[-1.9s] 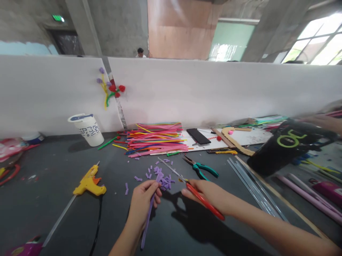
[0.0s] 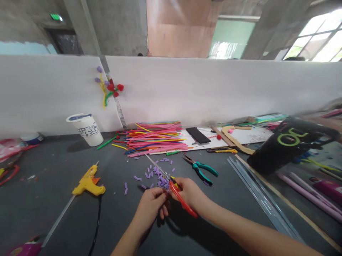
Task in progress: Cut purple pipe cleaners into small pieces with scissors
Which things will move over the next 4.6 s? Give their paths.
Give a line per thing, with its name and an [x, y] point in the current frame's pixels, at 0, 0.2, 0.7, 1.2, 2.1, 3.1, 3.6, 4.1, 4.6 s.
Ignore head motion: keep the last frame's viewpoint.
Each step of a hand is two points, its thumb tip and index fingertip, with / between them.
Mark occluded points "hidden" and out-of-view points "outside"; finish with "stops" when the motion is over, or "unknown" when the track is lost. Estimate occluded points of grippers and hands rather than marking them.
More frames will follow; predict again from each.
red-handled scissors: [170, 182] [169, 182] [174, 178] [186, 190] [188, 202] [169, 184] [173, 180] [184, 188] [186, 202]
long purple pipe cleaner: [159, 212] [159, 212] [159, 212] [148, 210] [151, 208] [158, 212] [159, 210] [149, 207] [151, 207]
left hand: [171, 193]/[170, 203] [171, 192]/[170, 202] [173, 193]/[172, 204] [160, 182]/[161, 186] [161, 184]/[162, 192] [170, 192]/[171, 198] [172, 192]/[172, 200] [159, 182]/[161, 187] [161, 183]/[162, 189]
right hand: [170, 194]/[171, 194] [171, 193]/[172, 194] [176, 191]/[177, 190] [183, 201]/[193, 202] [185, 215]/[199, 222] [168, 194]/[172, 194] [169, 192]/[171, 192] [181, 198]/[190, 198] [183, 210]/[194, 219]

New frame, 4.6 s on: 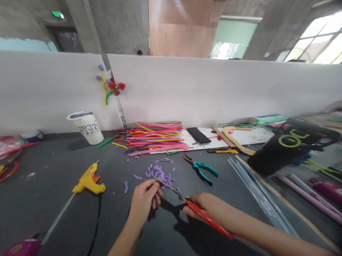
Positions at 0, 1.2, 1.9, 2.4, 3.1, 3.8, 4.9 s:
red-handled scissors: [186, 201] [175, 182] [172, 183] [175, 179] [188, 202] [188, 202] [178, 182]
long purple pipe cleaner: [152, 206] [160, 210] [166, 197] [168, 192] [159, 184] [159, 183] [172, 195]
left hand: [162, 182]/[163, 188] [172, 191]/[172, 202] [173, 191]/[173, 201] [171, 190]/[170, 200] [160, 182]/[161, 185] [161, 182]/[162, 188] [174, 195]/[174, 203]
right hand: [184, 209]/[195, 219] [174, 192]/[177, 197] [175, 194]/[174, 195] [175, 188]/[178, 189] [185, 211]/[196, 219] [185, 211]/[198, 222] [177, 194]/[178, 195]

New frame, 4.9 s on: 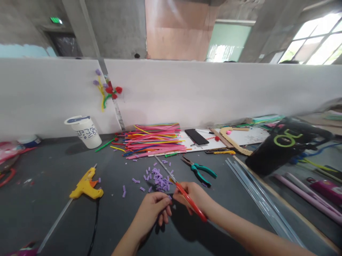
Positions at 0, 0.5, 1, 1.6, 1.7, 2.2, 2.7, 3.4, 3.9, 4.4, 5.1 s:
red-handled scissors: [176, 184] [168, 184] [171, 186] [173, 182] [173, 183] [174, 179] [190, 204] [189, 207] [189, 208] [189, 208] [185, 203]
long purple pipe cleaner: [170, 198] [164, 193] [167, 195] [169, 196] [168, 196] [166, 191] [158, 185] [158, 186] [158, 187] [159, 187] [160, 190]
left hand: [172, 198]/[173, 206] [169, 193]/[168, 201] [171, 195]/[171, 204] [170, 196]/[169, 206] [170, 196]/[169, 206] [166, 192]/[167, 198] [159, 185]/[161, 189] [160, 186]/[162, 196] [161, 187]/[163, 196] [160, 187]/[162, 198] [163, 189]/[164, 195]
right hand: [176, 196]/[177, 198] [168, 193]/[168, 195] [174, 197]/[174, 197] [177, 196]/[176, 195] [177, 196]/[176, 195] [171, 188]/[177, 191] [188, 215]/[202, 223] [187, 215]/[200, 223] [187, 217]/[201, 227] [187, 218]/[204, 226] [185, 211]/[199, 221]

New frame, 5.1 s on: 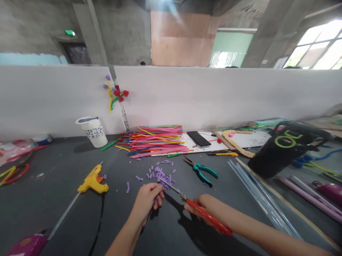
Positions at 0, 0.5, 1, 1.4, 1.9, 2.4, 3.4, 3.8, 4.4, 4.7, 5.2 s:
red-handled scissors: [186, 200] [168, 185] [173, 190] [174, 192] [174, 189] [175, 189] [178, 180] [177, 180] [178, 181] [177, 181] [175, 178]
long purple pipe cleaner: [162, 186] [164, 191] [169, 194] [172, 198] [172, 196] [172, 196] [170, 189] [171, 190] [172, 192] [172, 192] [170, 189]
left hand: [165, 186]/[165, 191] [170, 190]/[172, 198] [174, 197]/[173, 204] [177, 199]/[174, 209] [177, 198]/[175, 206] [176, 199]/[174, 210] [172, 188]/[172, 195] [173, 189]/[171, 202] [173, 192]/[171, 205] [175, 192]/[173, 202] [172, 189]/[171, 199]
right hand: [186, 207]/[200, 218] [170, 196]/[168, 193] [173, 200]/[177, 200] [174, 202]/[176, 203] [174, 199]/[177, 201] [177, 200]/[178, 202] [175, 189]/[177, 190] [175, 190]/[177, 191] [175, 192]/[178, 192] [175, 192]/[178, 192] [172, 186]/[176, 189]

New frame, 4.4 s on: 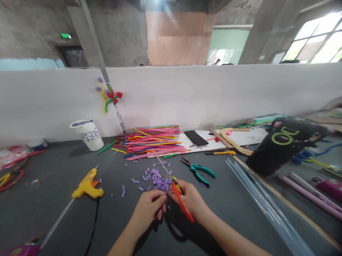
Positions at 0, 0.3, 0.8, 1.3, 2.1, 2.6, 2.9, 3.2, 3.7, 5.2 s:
red-handled scissors: [173, 183] [172, 183] [170, 180] [190, 198] [187, 205] [187, 205] stops
long purple pipe cleaner: [167, 195] [166, 195] [164, 191] [153, 183] [156, 186] stops
left hand: [168, 195]/[166, 209] [169, 194]/[167, 206] [166, 192]/[165, 202] [155, 183]/[157, 188] [159, 185]/[160, 196] [160, 186]/[161, 197] [160, 186]/[161, 197] [160, 187]/[160, 197] [159, 185]/[160, 197] [159, 185]/[159, 194]
right hand: [170, 195]/[173, 195] [170, 194]/[173, 194] [166, 189]/[171, 191] [188, 206]/[199, 214] [185, 214]/[200, 225] [185, 214]/[197, 222] [187, 215]/[197, 222] [187, 216]/[198, 227] [186, 215]/[198, 224] [186, 215]/[200, 228]

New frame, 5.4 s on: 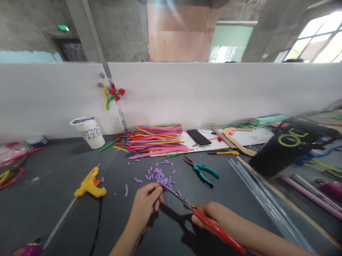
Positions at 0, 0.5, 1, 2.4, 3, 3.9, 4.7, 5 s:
red-handled scissors: [193, 209] [192, 209] [186, 206] [175, 177] [187, 200] [186, 204] [185, 203] [182, 196]
long purple pipe cleaner: [161, 186] [161, 186] [160, 188] [169, 191] [155, 182] [156, 184] stops
left hand: [164, 186]/[164, 194] [163, 186]/[164, 194] [160, 186]/[163, 193] [170, 192]/[170, 200] [156, 182]/[158, 186] [159, 184]/[160, 190] [159, 184]/[160, 192] [160, 184]/[162, 189]
right hand: [192, 217]/[205, 230] [192, 218]/[205, 229] [184, 215]/[201, 225] [171, 188]/[174, 189] [184, 209]/[195, 215] [182, 212]/[198, 223] [181, 214]/[199, 219] [179, 203]/[190, 213]

